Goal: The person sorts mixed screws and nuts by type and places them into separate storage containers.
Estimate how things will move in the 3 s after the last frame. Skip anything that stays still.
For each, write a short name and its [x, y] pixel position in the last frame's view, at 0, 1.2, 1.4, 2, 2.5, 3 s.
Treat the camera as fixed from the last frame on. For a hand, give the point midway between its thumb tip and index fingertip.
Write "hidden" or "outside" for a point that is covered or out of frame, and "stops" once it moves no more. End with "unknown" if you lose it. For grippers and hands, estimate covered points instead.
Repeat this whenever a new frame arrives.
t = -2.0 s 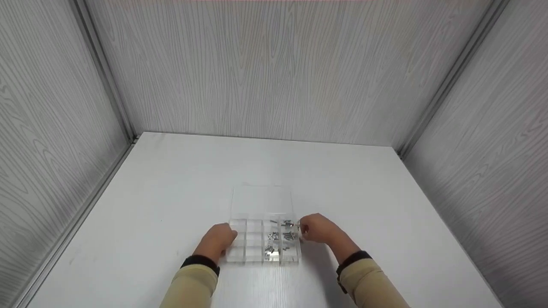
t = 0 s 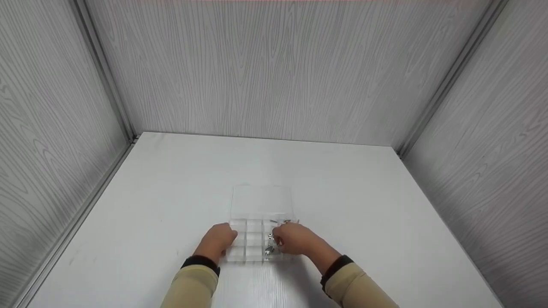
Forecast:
right hand: [276, 241] [274, 246] [275, 247] [274, 250] [272, 235] [276, 222]

